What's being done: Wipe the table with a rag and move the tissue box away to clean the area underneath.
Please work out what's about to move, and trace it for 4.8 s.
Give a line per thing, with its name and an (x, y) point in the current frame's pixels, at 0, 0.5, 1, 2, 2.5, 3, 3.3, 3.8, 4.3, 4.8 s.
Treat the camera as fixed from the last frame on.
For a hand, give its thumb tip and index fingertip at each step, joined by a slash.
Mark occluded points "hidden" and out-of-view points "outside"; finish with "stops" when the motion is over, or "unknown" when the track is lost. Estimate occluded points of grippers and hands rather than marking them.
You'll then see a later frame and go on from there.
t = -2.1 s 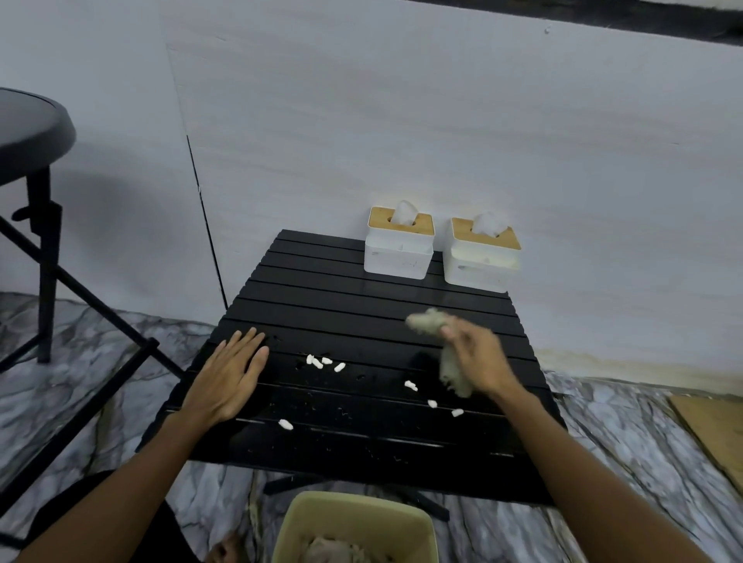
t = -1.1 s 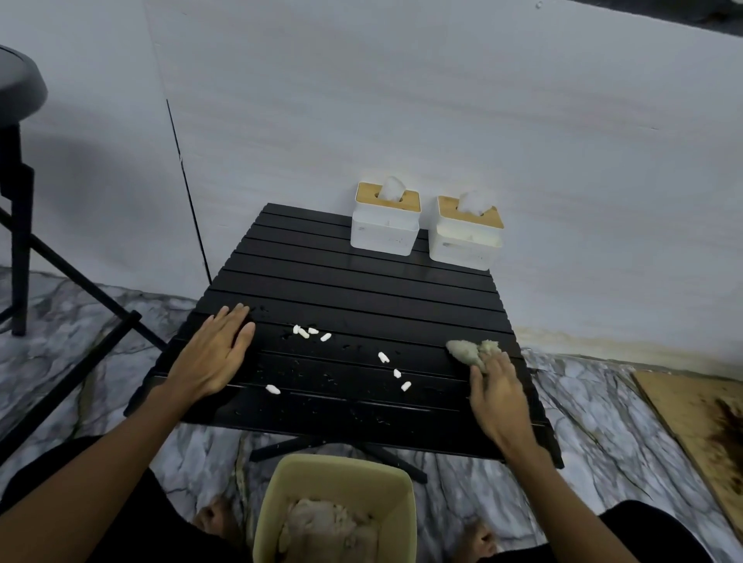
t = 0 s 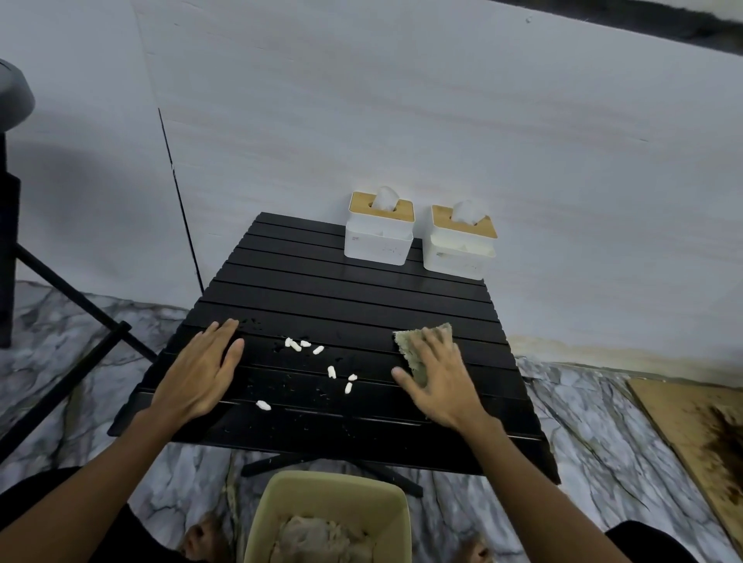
grey-green rag: (414, 347) (343, 298) (297, 266) (182, 329) (225, 295) (138, 387) (168, 424) (161, 409) (247, 409) (229, 390)
left hand: (239, 347)/(234, 323) (230, 347)/(231, 319) (194, 344)/(194, 313) (159, 327)/(153, 303) (149, 316)/(160, 311) (133, 305)/(155, 313) (147, 322)/(172, 329) (124, 321)/(154, 320) (166, 325)/(173, 312) (184, 332)/(189, 318)
right hand: (399, 368)/(413, 335) (341, 305)/(349, 288) (308, 284)/(312, 266) (197, 334)/(173, 318) (238, 297)/(230, 288) (159, 388)/(128, 376) (190, 416)/(147, 418) (179, 395)/(140, 394) (263, 392)/(232, 401) (259, 382)/(221, 387)

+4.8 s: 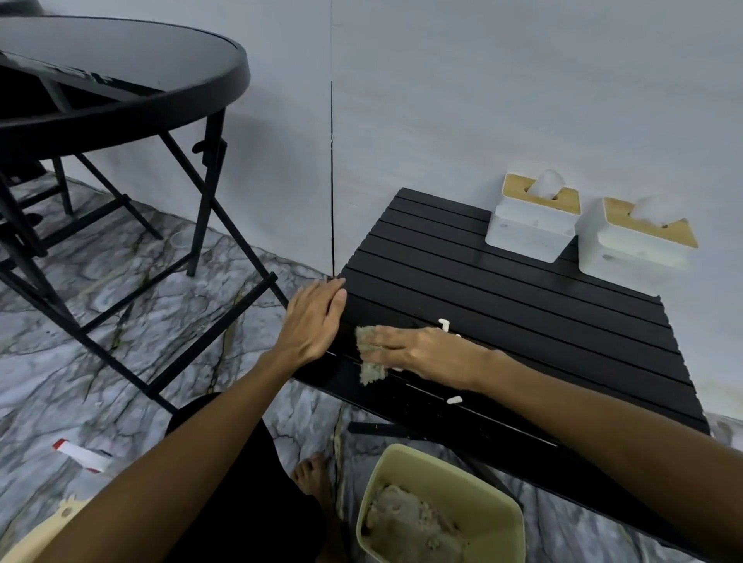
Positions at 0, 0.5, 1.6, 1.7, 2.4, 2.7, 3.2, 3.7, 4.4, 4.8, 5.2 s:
grey-green rag: (370, 356) (404, 297) (448, 338) (450, 356) (412, 367) (406, 354) (486, 360) (477, 391) (517, 389) (472, 432) (587, 447)
small white scraps: (446, 326) (446, 326) (471, 378) (475, 390) (457, 398) (491, 416) (491, 416) (491, 426) (488, 425) (464, 474) hidden
left hand: (339, 294)/(340, 282) (360, 317)/(360, 297) (370, 325)/(371, 299) (371, 327)/(373, 301) (367, 328)/(371, 306) (369, 329)/(371, 307) (370, 331)/(372, 308) (376, 337)/(379, 312) (395, 364)/(399, 336) stops
right hand: (398, 356)/(364, 352) (417, 302)/(402, 287) (466, 357)/(447, 337) (473, 370)/(454, 353) (431, 377)/(411, 366) (420, 358)/(402, 344) (475, 341)/(459, 331) (497, 404)/(478, 387) (526, 414)/(517, 382) (490, 456)/(470, 424) (614, 427)/(605, 398)

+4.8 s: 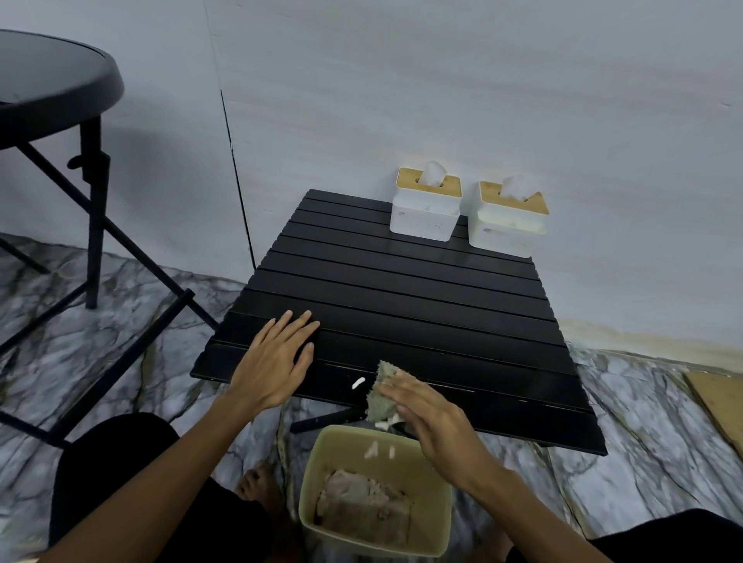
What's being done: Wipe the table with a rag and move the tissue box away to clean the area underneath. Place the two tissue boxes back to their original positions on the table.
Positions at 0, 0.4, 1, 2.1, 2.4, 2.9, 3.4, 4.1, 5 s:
grey-green rag: (384, 392) (477, 383) (332, 389) (320, 299) (423, 278) (302, 267) (229, 309) (352, 366) hidden
left hand: (309, 349)/(314, 325) (309, 349)/(314, 326) (300, 344)/(311, 324) (279, 336)/(278, 314) (275, 334)/(275, 310) (247, 315)/(247, 292) (197, 290)/(215, 282) (302, 319)/(305, 300) (407, 361)/(399, 336)
right hand: (402, 409)/(382, 385) (493, 361)/(485, 340) (346, 396)/(329, 381) (327, 311)/(323, 291) (430, 301)/(422, 282) (305, 273)/(312, 258) (227, 323)/(221, 313) (356, 386)/(350, 361) (501, 367)/(531, 350)

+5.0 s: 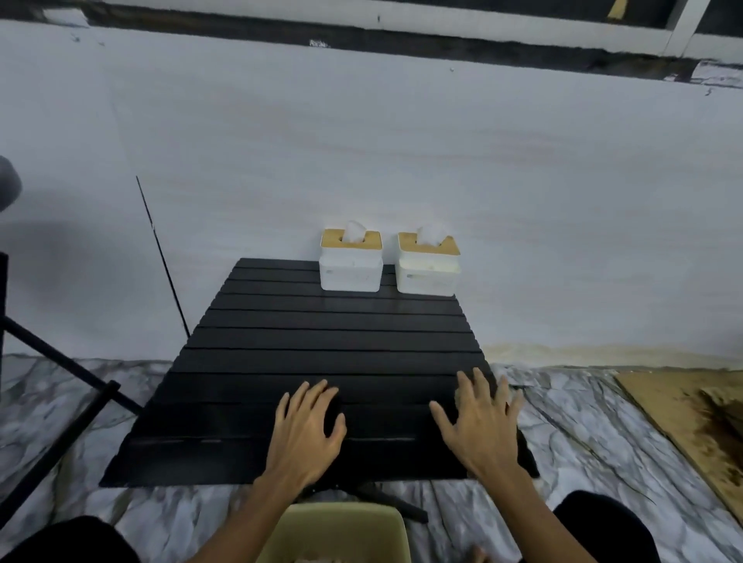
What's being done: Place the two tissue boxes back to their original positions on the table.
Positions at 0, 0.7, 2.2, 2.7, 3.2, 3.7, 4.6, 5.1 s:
white tissue box with wooden lid: (351, 260) (351, 260) (307, 239) (296, 250) (297, 255) stops
left hand: (341, 419)/(335, 394) (331, 317)/(313, 275) (307, 267)/(287, 227) (290, 278)/(276, 238) (290, 281)/(275, 241) (295, 283)/(269, 235) (421, 287)/(406, 244) (413, 285)/(398, 242)
right hand: (435, 407)/(462, 384) (353, 306)/(387, 261) (297, 266)/(334, 227) (287, 279)/(320, 238) (290, 282)/(320, 243) (294, 273)/(327, 231) (425, 285)/(448, 243) (415, 286)/(442, 245)

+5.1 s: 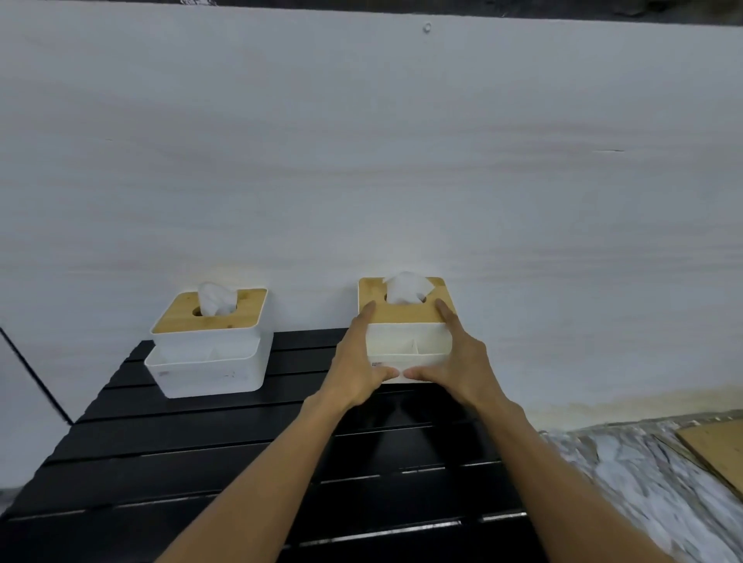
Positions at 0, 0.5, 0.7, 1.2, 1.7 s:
cream tissue box with wooden lid: (406, 330) (349, 322) (348, 323) (350, 331) (351, 332)
left hand: (401, 375)/(371, 306) (341, 372)/(312, 303) (339, 372)/(310, 303) (344, 372)/(314, 309) (345, 374)/(315, 310)
right hand: (404, 376)/(439, 304) (340, 376)/(383, 299) (341, 374)/(378, 298) (349, 373)/(382, 303) (349, 374)/(382, 304)

